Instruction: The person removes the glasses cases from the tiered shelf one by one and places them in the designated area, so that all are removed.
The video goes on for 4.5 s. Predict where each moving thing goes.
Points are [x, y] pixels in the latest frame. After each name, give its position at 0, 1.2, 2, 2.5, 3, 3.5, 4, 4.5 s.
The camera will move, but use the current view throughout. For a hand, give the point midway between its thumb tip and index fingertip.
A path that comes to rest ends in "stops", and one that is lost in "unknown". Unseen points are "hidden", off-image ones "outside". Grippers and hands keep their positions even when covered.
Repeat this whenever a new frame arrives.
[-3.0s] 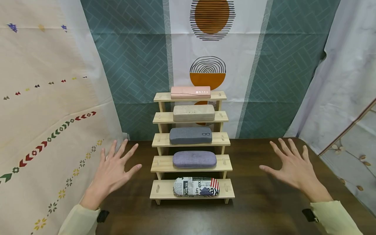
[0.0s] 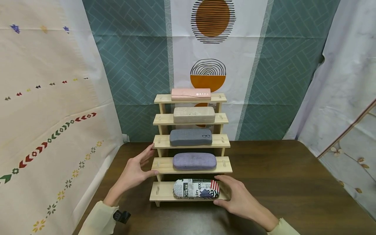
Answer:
newspaper-print glasses case: [196, 189] [196, 189] [197, 189] [198, 189] [199, 190] [208, 189] [233, 180] [260, 167]
right hand: [213, 190] [206, 189] [205, 190] [205, 190] [206, 191] [215, 189] [241, 180] [270, 167]

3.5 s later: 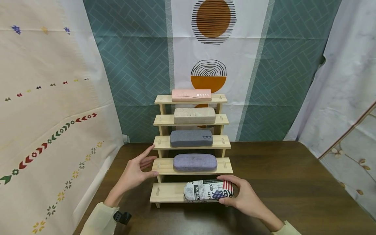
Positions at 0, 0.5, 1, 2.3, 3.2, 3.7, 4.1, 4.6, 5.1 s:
newspaper-print glasses case: [209, 190] [233, 181] [261, 168] [272, 153] [262, 153] [257, 152] [257, 151] stops
right hand: [215, 190] [242, 181] [271, 169] [279, 153] [269, 151] [263, 150] [262, 151] stops

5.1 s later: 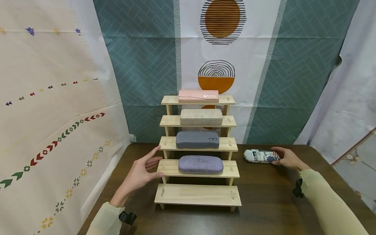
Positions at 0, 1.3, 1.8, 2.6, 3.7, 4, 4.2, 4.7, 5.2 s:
right hand: [270, 157] [274, 153] [272, 158] [251, 169] [217, 167] [214, 165] [212, 164] [209, 164] [209, 165]

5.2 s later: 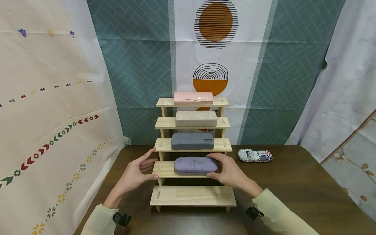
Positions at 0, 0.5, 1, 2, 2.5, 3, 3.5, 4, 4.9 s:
purple glasses case: [196, 165] [197, 165] [198, 166] [198, 167] [198, 167] [198, 168] [199, 169] [206, 169] [242, 169]
right hand: [204, 165] [205, 166] [204, 166] [204, 167] [205, 168] [205, 167] [206, 168] [214, 168] [251, 169]

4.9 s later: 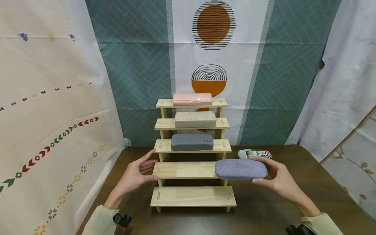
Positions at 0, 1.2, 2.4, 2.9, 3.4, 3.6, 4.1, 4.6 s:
purple glasses case: [241, 169] [266, 170] [265, 167] [263, 166] stops
right hand: [251, 169] [275, 171] [271, 166] stops

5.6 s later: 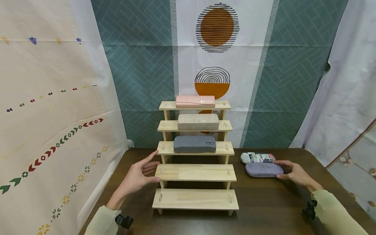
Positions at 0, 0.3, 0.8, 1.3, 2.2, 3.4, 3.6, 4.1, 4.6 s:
right hand: [274, 170] [276, 169] [270, 172] [253, 178] [229, 163] [207, 144] stops

